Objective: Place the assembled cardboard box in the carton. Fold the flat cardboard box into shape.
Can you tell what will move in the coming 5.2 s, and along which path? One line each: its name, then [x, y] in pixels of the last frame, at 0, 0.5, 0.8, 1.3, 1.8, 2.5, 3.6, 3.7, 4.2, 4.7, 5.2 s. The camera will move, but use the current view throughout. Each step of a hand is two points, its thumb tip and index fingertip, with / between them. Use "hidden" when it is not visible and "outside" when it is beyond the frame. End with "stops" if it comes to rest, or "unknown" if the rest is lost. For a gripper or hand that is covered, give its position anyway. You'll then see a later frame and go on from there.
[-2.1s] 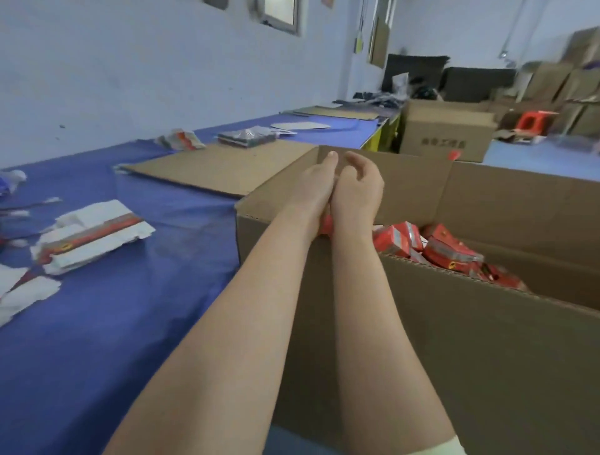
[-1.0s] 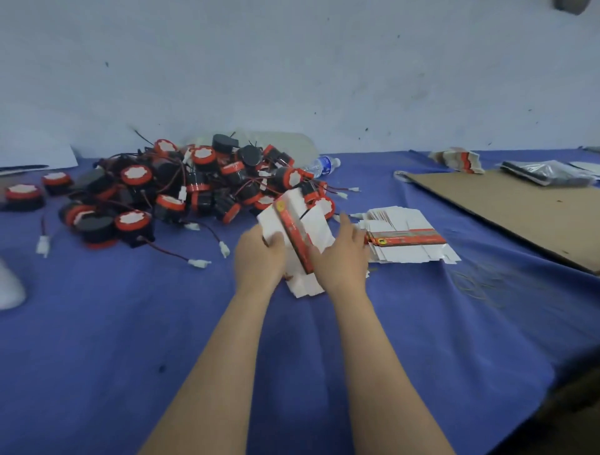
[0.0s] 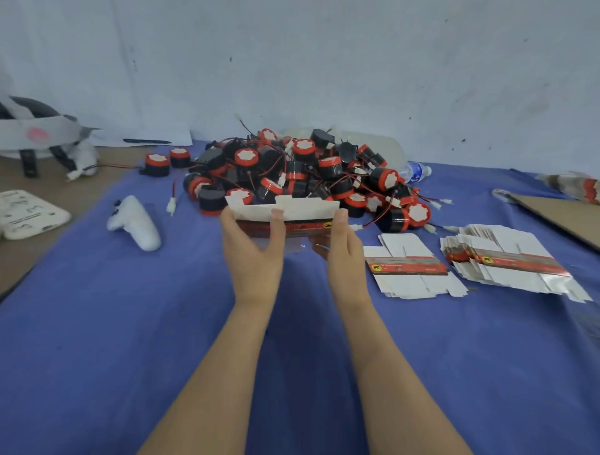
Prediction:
red and white small cardboard box: [285, 221] [322, 237] [320, 236] [327, 239] [313, 241] [318, 249] [303, 230] [303, 236] [296, 222] [291, 235] [301, 250]
left hand: [276, 209]/[250, 204] [284, 244]/[308, 217] [283, 242]/[308, 230] [301, 226]/[300, 196] [296, 228]/[291, 204] [303, 248]/[311, 215] [291, 228]/[282, 220] [291, 234]/[261, 209] [272, 229]/[267, 209] [280, 229]/[277, 230] [275, 233]/[284, 223]
right hand: [334, 211]/[308, 232] [355, 216]/[321, 226] [349, 217]/[322, 228] [332, 233]/[329, 233] [314, 246]/[318, 227] [313, 238]/[318, 227] [310, 234]/[314, 218] [310, 242]/[321, 218] [299, 225]/[331, 217] [283, 265]/[271, 268] [305, 261]/[303, 266]

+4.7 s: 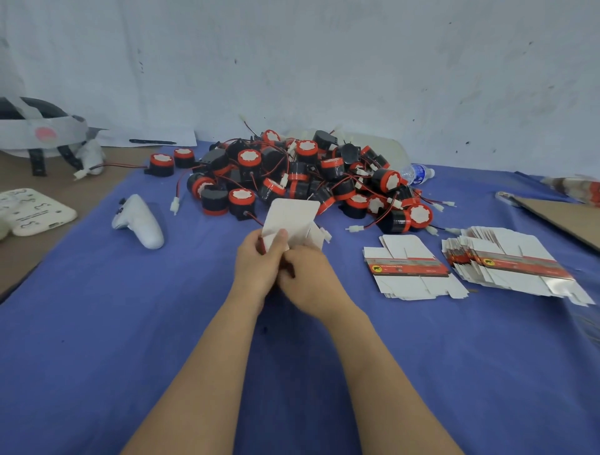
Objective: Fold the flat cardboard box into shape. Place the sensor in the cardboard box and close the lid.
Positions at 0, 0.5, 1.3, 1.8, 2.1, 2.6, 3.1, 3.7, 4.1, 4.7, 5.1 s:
red and white small cardboard box: [292, 235] [301, 250] [293, 243] [282, 225] [293, 239] [286, 248] [312, 242] [309, 215] [288, 214] [256, 225] [260, 224]
red and black round sensor with wire: hidden hidden hidden hidden hidden hidden hidden hidden [359, 195] [301, 316] [303, 323]
left hand: [281, 229]/[278, 230] [276, 233]/[285, 223] [273, 209]/[287, 224] [282, 210]/[264, 199] [302, 234]/[279, 222] [241, 219]/[256, 235] [303, 236]/[287, 235] [283, 190]/[285, 203] [260, 201]/[265, 207] [222, 224]/[233, 229] [232, 223]/[240, 227]
right hand: [283, 264]/[272, 267] [305, 261]/[303, 265] [328, 221]/[315, 241] [319, 217]/[302, 233] [311, 229]/[308, 252] [324, 248]/[312, 255] [342, 234]/[345, 218] [377, 204]/[391, 210] [362, 207]/[348, 217] [274, 289]/[296, 259] [274, 323]/[282, 279]

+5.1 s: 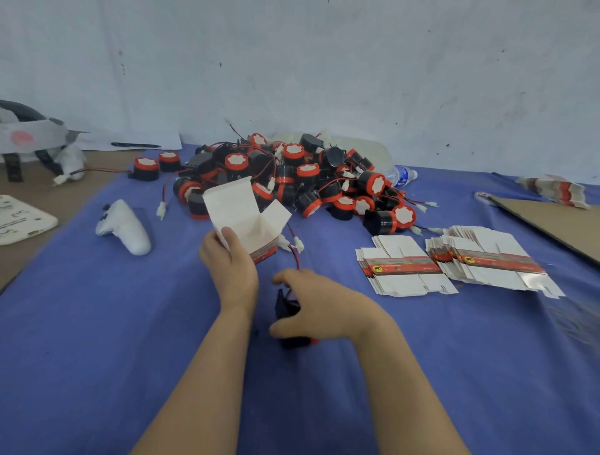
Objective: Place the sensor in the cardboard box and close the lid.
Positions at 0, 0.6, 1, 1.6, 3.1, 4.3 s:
red and white small cardboard box: [249, 228] [282, 233] [277, 240] [288, 248] stops
red and black round sensor with wire: [294, 325] [290, 248] [285, 243] [280, 252] stops
left hand: [222, 228]/[230, 231] [269, 231]/[276, 241] [261, 228]/[269, 232] [273, 243]/[270, 236] stops
right hand: [266, 326]/[273, 282] [285, 215]/[295, 213] [291, 227]/[296, 239] [337, 221]/[339, 215] [305, 238]/[290, 237] [297, 242]/[303, 235]

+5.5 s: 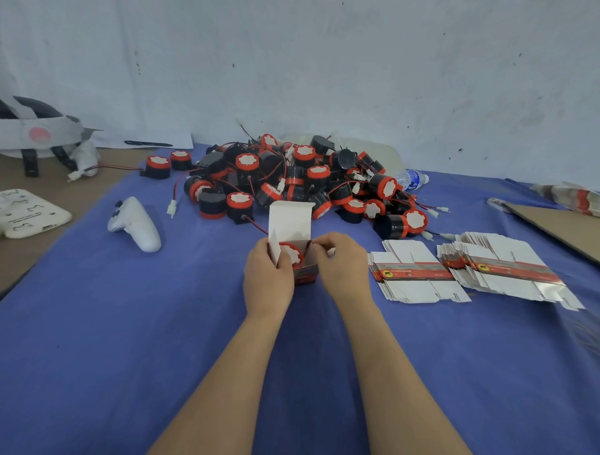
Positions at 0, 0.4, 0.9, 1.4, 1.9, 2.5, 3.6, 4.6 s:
red and white small cardboard box: [294, 249] [302, 248] [298, 251] [302, 249] [305, 248] [308, 246] [302, 259] [310, 257]
red and black round sensor with wire: [291, 255] [297, 255] [295, 256] [302, 257] [305, 256] [306, 256] hidden hidden
left hand: [278, 245]/[275, 237] [287, 245]/[285, 239] [282, 247]/[284, 242] [293, 249]/[287, 237] [296, 247]/[288, 234] [298, 247]/[293, 224] [275, 248]/[297, 244] [285, 240]/[287, 226]
right hand: [319, 242]/[313, 241] [334, 239]/[325, 240] [315, 239]/[321, 254] [322, 248]/[311, 251] [315, 245]/[309, 244] [321, 247]/[326, 248] [316, 257]/[314, 238] [324, 237]/[330, 230]

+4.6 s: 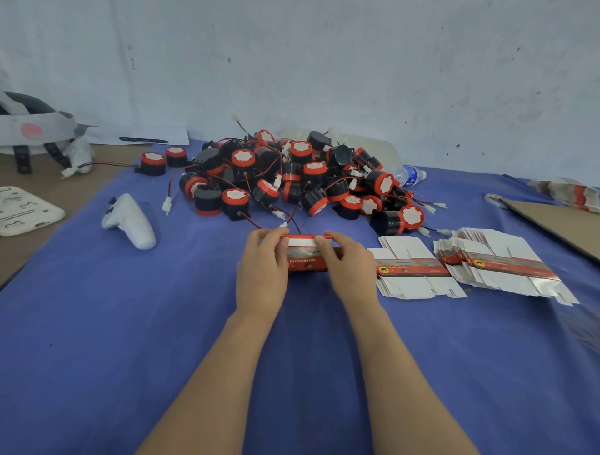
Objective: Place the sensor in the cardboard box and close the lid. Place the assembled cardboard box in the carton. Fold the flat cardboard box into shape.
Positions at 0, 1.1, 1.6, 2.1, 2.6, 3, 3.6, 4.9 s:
red and white small cardboard box: [306, 253] [407, 204] hidden hidden hidden hidden hidden hidden
red and white small cardboard box: [411, 268] [411, 268] [411, 268] [411, 268] [403, 264] [381, 222] [314, 235] [326, 250]
left hand: [280, 237]/[282, 222] [392, 198]/[386, 179] unknown
right hand: [320, 233]/[326, 226] [448, 204]/[432, 210] unknown

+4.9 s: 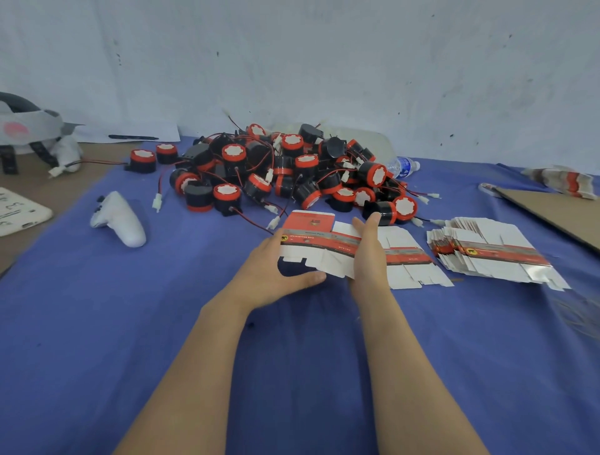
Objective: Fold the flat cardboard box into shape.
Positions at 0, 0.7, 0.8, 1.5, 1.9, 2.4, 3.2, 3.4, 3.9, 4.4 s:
red and white small cardboard box: [319, 243] [314, 238] [308, 237] [317, 241] [316, 243] [306, 235] [297, 229] [315, 232] [312, 237] [289, 232]
left hand: [327, 274]/[314, 226] [321, 260]/[296, 227] [307, 253]/[287, 226] [301, 216]/[309, 211] [302, 226]/[296, 203] [288, 220]/[284, 195] [276, 221]/[272, 196] [286, 231]/[295, 209] [286, 232]/[296, 227] [272, 225]/[260, 200]
right hand: [375, 210]/[349, 214] [352, 206]/[329, 207] [345, 209]/[330, 207] [359, 209]/[329, 222] [328, 220]/[310, 231] [308, 233]/[322, 211] [318, 227]/[313, 217] [330, 229]/[321, 226] [322, 230]/[325, 222] [308, 239]/[298, 227]

